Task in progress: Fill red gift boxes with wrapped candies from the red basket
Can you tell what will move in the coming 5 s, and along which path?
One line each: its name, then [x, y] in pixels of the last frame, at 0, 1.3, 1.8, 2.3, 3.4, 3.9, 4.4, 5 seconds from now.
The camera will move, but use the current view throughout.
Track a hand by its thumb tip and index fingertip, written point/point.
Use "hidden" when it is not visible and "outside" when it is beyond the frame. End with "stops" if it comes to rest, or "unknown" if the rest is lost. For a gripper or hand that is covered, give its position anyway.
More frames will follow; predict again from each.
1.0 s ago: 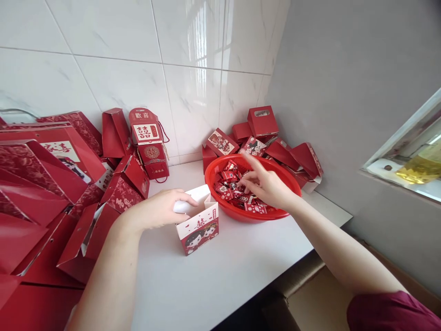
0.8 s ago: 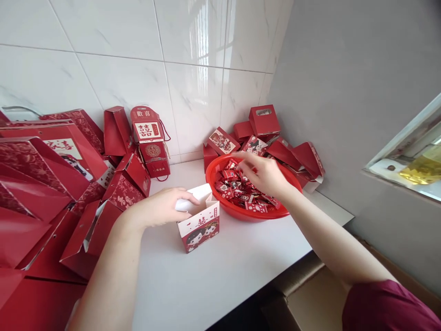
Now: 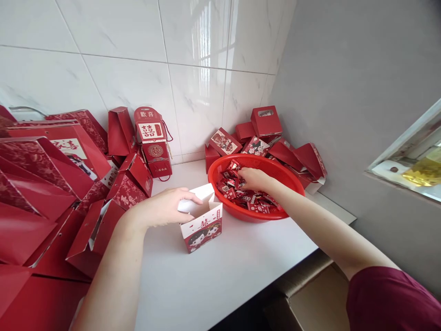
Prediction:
red and white gift box with cartoon couple: [202, 222] [202, 223] [202, 223] [201, 224] hidden [201, 228] [210, 235] [216, 221]
right hand: [241, 188]/[240, 181] [253, 201]/[242, 191] [236, 184]/[235, 184] [249, 197]/[238, 194] [225, 197]/[214, 197] [215, 201]/[206, 203] [231, 190]/[218, 194] [235, 183]/[220, 188]

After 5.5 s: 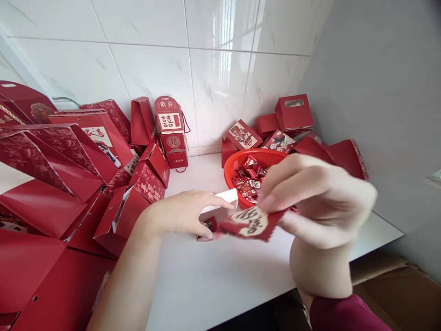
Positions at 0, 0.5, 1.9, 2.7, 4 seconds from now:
red and white gift box with cartoon couple: [216, 217] [206, 222] [202, 218] [195, 265] [139, 150]
left hand: [212, 235]/[228, 218] [203, 224]/[212, 206] [199, 198]/[200, 203] [198, 223]/[195, 234] [183, 297]/[185, 305]
right hand: [268, 210]/[261, 212] [218, 199]/[202, 201] [217, 198]/[217, 198] [210, 215]/[209, 219] [148, 122]/[142, 127]

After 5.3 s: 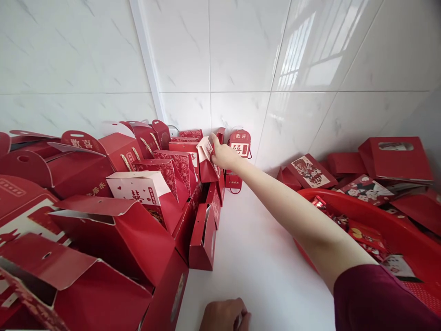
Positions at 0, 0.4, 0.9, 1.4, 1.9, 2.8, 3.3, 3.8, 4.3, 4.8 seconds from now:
red floral gift box with gold characters: outside outside outside outside [415, 241] [265, 241] [267, 210] [264, 205] [263, 207] [270, 200]
right hand: [216, 155]/[213, 139] [247, 208]/[245, 196] [418, 259]/[412, 256] outside/[420, 243] unknown

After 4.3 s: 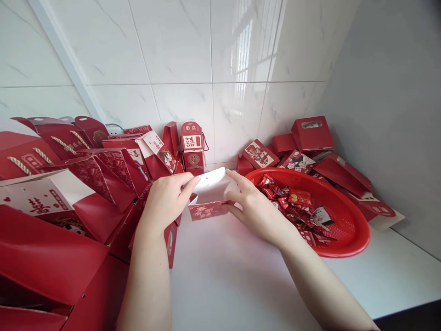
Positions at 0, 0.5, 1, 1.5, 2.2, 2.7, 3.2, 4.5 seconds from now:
red floral gift box with gold characters: [209, 196] [216, 187] [220, 200] [224, 208] [226, 214] [224, 218] [223, 219] [212, 215]
left hand: [199, 179]/[186, 193] [202, 191]/[203, 173] [207, 184]/[219, 190] [218, 193]/[223, 185] [225, 208]/[222, 219] [213, 219]/[227, 218] [211, 216]/[221, 215] [205, 211]/[210, 212]
right hand: [226, 203]/[228, 206] [236, 196]/[232, 200] [238, 202]/[235, 206] [238, 200]/[235, 205] [243, 204]/[239, 209] [244, 210]/[238, 211] [241, 210]/[239, 216] unknown

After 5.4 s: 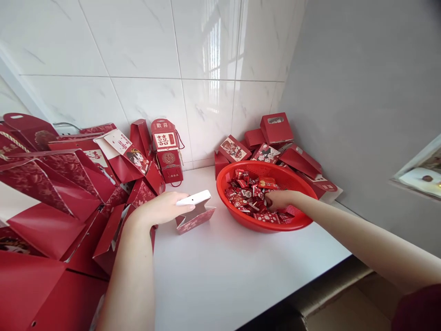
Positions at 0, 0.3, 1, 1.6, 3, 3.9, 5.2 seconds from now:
red floral gift box with gold characters: [194, 213] [192, 216] [196, 233] [196, 223] [199, 225] [191, 220] [193, 221]
small red wrapped candy: hidden hidden [225, 193] [240, 182] hidden hidden hidden
left hand: [195, 206]/[190, 208] [193, 207]/[179, 216] [198, 211]/[186, 220] [193, 203]/[183, 213] [197, 203]/[186, 213] [189, 202]/[183, 213] [188, 199]/[189, 189]
right hand: [273, 211]/[271, 209] [277, 211]/[275, 208] [239, 186]/[241, 188] [247, 179]/[238, 180] [276, 205]/[272, 203] [205, 181]/[200, 177] [273, 184]/[277, 184]

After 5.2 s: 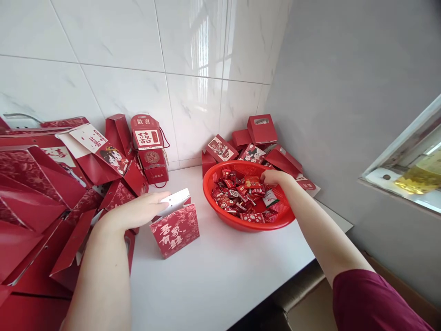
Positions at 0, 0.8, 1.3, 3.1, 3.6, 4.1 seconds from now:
red floral gift box with gold characters: [176, 226] [181, 225] [183, 224] hidden [180, 227] [181, 236]
dark red candy packet: hidden hidden hidden [172, 192] [178, 215] [182, 234]
left hand: [171, 202]/[173, 191] [179, 200]/[184, 198] [182, 201]/[186, 201] unknown
right hand: [259, 184]/[262, 184] [252, 186]/[247, 180] [249, 196]/[238, 189] [180, 189]/[175, 188] [188, 207]/[177, 213] [207, 242]/[209, 253]

